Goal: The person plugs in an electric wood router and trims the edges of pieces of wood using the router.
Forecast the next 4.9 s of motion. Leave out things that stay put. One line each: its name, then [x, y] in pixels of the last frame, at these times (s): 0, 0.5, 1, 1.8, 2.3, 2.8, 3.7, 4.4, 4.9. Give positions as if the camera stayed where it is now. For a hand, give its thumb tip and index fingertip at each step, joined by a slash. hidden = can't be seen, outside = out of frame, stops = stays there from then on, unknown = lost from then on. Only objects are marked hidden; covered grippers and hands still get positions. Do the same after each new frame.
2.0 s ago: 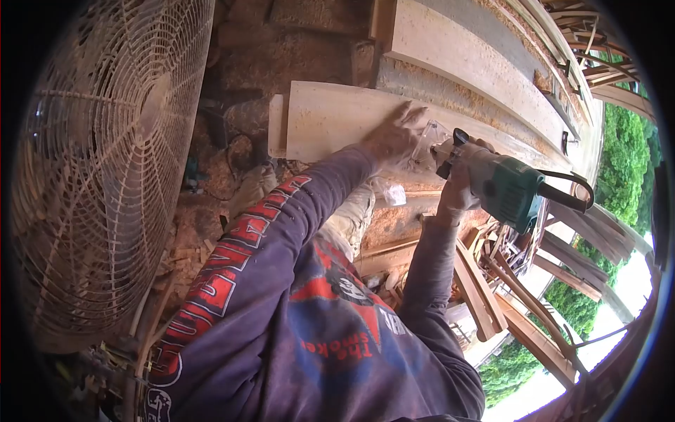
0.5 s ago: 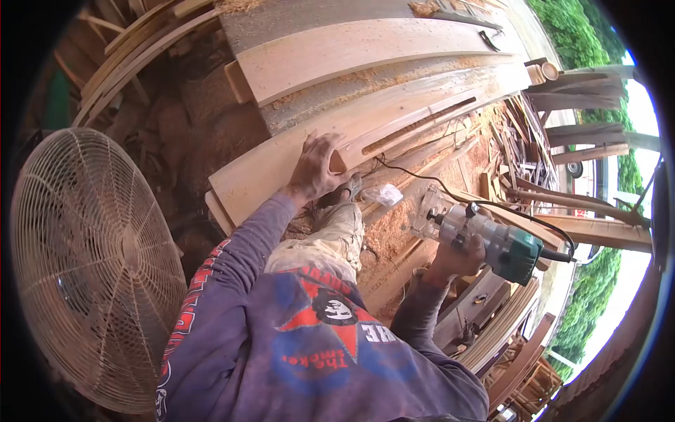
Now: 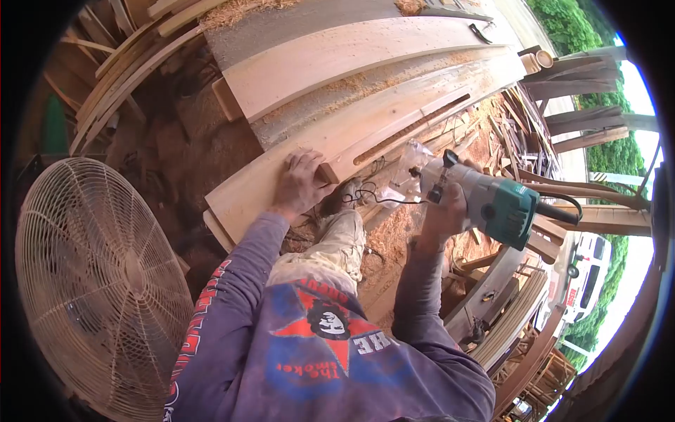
teal and silver electric wood router: [485, 203] [434, 100] [404, 120] [356, 172] [370, 197] [397, 189] [503, 203] [487, 109] [480, 104]
short wooden board with slotted edge: [406, 131] [369, 143] [352, 165] [420, 116] [413, 122] [406, 123] [371, 137] [367, 115] [356, 120]
left hand: [332, 187]/[323, 158] [327, 187]/[321, 156] [329, 189]/[321, 158] [313, 187]/[311, 165] [314, 176]/[325, 156] [326, 178]/[327, 157] [289, 172]/[292, 149] [442, 109]/[416, 82] [428, 104]/[412, 86]
right hand: [453, 185]/[483, 167] [402, 95]/[424, 81] [358, 127]/[380, 98] [324, 169]/[328, 143] [331, 205]/[349, 164] [360, 187]/[376, 157] [487, 182]/[500, 184] [464, 99]/[474, 98] [460, 95]/[471, 92]

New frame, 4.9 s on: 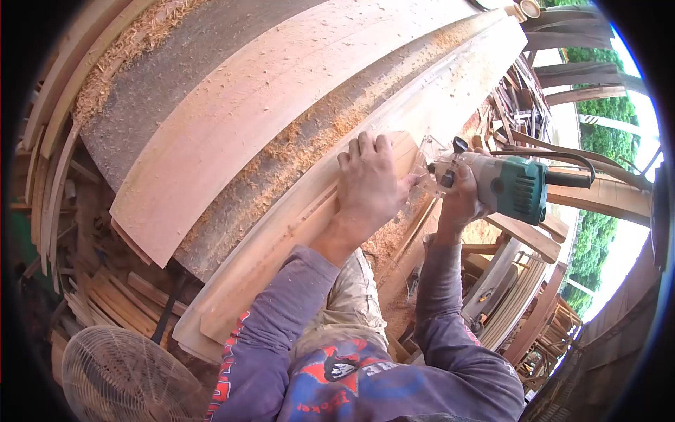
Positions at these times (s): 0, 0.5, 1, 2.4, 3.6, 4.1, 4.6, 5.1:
teal and silver electric wood router: [499, 185] [489, 145] [480, 129] [497, 183] [461, 222] [350, 332] [463, 211] [500, 170]
short wooden board with slotted edge: [297, 236] [299, 230] [294, 235] [301, 230] [347, 254] [357, 249] [328, 270] [348, 247]
left hand: [411, 177]/[382, 143] [397, 152]/[386, 145] [390, 145]/[380, 144] [414, 181]/[414, 175] [375, 220]/[376, 214] [286, 298]/[295, 299] [373, 212]/[378, 209] [416, 171]/[434, 142]
right hand: [467, 168]/[484, 151] [443, 133]/[479, 111] [432, 124]/[466, 90] [461, 164]/[487, 152] [426, 220]/[441, 215] [315, 332]/[388, 319] [420, 213]/[465, 209] [473, 165]/[489, 161]

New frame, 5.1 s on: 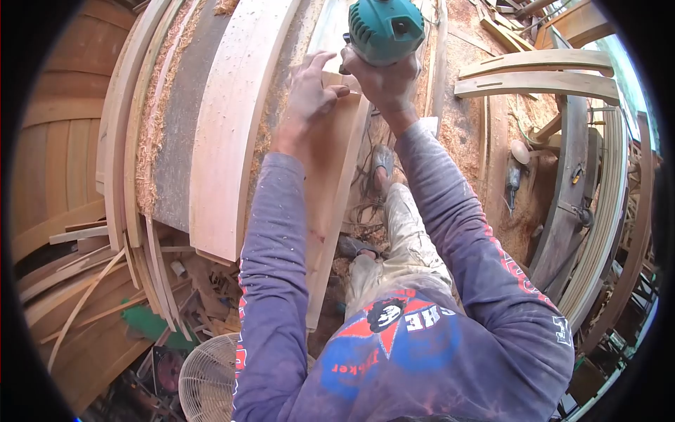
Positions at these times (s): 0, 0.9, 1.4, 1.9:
teal and silver electric wood router: [384, 30] [304, 329] [335, 207] [367, 46]
short wooden board with slotted edge: [332, 179] [305, 225] [302, 244] [321, 200]
left hand: [345, 89]/[338, 59] [306, 306]/[276, 280] [315, 305]/[269, 285] [342, 263]/[290, 252]
right hand: [352, 50]/[366, 34] [295, 333]/[306, 308] [302, 231]/[331, 192] [331, 72]/[342, 57]

